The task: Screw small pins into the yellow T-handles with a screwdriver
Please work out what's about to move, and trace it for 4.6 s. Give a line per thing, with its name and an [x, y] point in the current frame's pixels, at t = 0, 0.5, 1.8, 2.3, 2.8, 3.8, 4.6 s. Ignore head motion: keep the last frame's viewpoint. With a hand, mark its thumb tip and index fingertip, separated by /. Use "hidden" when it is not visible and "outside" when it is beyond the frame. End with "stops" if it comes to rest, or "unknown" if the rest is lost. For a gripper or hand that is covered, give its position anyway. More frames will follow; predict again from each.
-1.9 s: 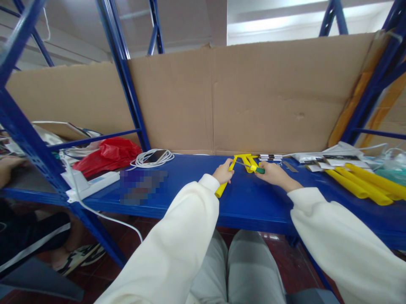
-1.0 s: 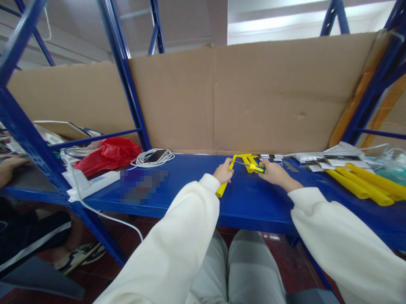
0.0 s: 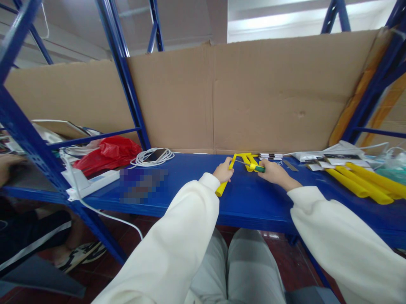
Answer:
green and yellow screwdriver: [255, 167] [255, 167] [254, 170] [251, 176] [254, 176] stops
yellow T-handle: [226, 177] [226, 177] [226, 177] [228, 178] [228, 177] [226, 175] [241, 171]
left hand: [232, 169]/[234, 162] [232, 170]/[233, 162] [231, 170]/[232, 161] [237, 170]/[239, 162] [237, 170]/[240, 161] [233, 168]/[233, 158] [250, 160]/[249, 153]
right hand: [259, 172]/[258, 169] [258, 172]/[256, 168] [258, 174]/[257, 171] [246, 169]/[245, 168] [242, 160]/[240, 161] [284, 163]/[283, 166] [294, 154]/[290, 155]

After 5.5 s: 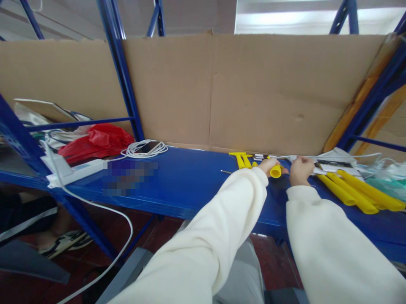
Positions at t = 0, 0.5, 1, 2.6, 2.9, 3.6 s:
yellow T-handle: [237, 161] [240, 156] [215, 163] [216, 166] stops
flat metal blade: hidden hidden hidden [278, 158] [283, 165] hidden
right hand: [296, 158]/[294, 155] [277, 172]/[272, 173] [273, 170]/[269, 171] [282, 161]/[279, 159] [286, 167]/[285, 167] [279, 164]/[280, 167]

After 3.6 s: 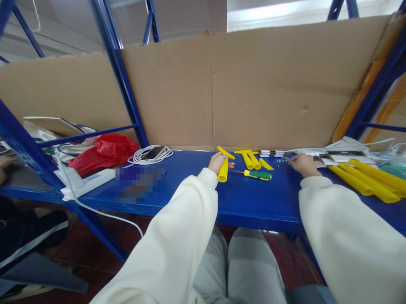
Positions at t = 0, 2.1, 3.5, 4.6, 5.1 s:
yellow T-handle: [224, 166] [224, 167] [247, 164] stops
yellow plastic blade guard: [266, 164] [266, 164] hidden [271, 155] [265, 163]
left hand: [228, 156]/[229, 152] [229, 157]/[230, 152] [242, 172]/[252, 165] [238, 172]/[252, 170] [238, 173]/[253, 171]
right hand: [287, 159]/[288, 161] [284, 163]/[276, 160] [244, 162]/[248, 161] [267, 151]/[268, 155] [263, 159]/[263, 162]

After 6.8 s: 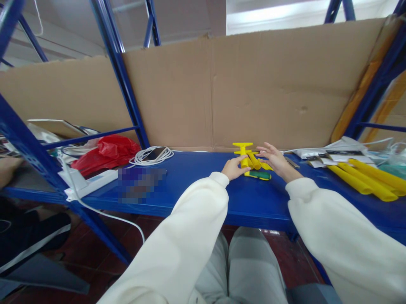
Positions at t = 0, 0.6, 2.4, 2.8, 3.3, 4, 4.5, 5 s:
yellow T-handle: hidden hidden hidden [252, 136] [243, 146] [243, 149] [241, 158] [241, 160]
black and white card sleeve: hidden hidden hidden [240, 127] [233, 135] [231, 140] [233, 146] [232, 152]
yellow plastic blade guard: hidden hidden hidden hidden [218, 138] [220, 138] [216, 145] [209, 151]
left hand: [249, 169]/[249, 156] [246, 167]/[245, 159] [215, 148]/[218, 145] [229, 135]/[211, 129] [233, 142]/[219, 132] [231, 146]/[221, 136] [230, 144]/[229, 140] [210, 140]/[217, 142]
right hand: [258, 152]/[260, 142] [254, 164]/[250, 162] unknown

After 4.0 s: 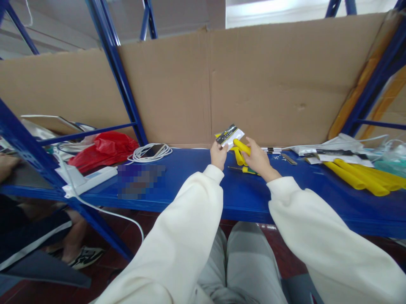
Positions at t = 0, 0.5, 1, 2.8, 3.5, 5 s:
green and yellow screwdriver: [247, 170] [247, 170] [247, 170] [247, 170] [250, 169] [258, 147]
yellow T-handle: [241, 146] [239, 155] [240, 157] [229, 167] [226, 165] [223, 168]
black and white card sleeve: [230, 137] [231, 143] [231, 148] [269, 148] stops
yellow plastic blade guard: [218, 135] [214, 142] [207, 148] hidden hidden hidden
left hand: [230, 143]/[220, 133] [229, 141]/[228, 137] [208, 136]/[216, 139] [227, 153]/[227, 151] [228, 151]/[229, 150] [229, 155]/[232, 153]
right hand: [243, 151]/[244, 137] [235, 148]/[240, 136] [238, 143]/[245, 150] unknown

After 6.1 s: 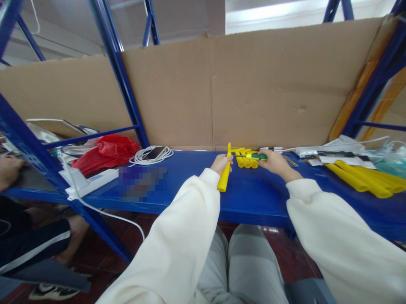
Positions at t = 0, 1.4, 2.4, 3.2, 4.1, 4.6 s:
right hand: [258, 160]/[254, 155] [259, 163]/[258, 161] [258, 162]/[257, 160] [260, 165]/[258, 160] stops

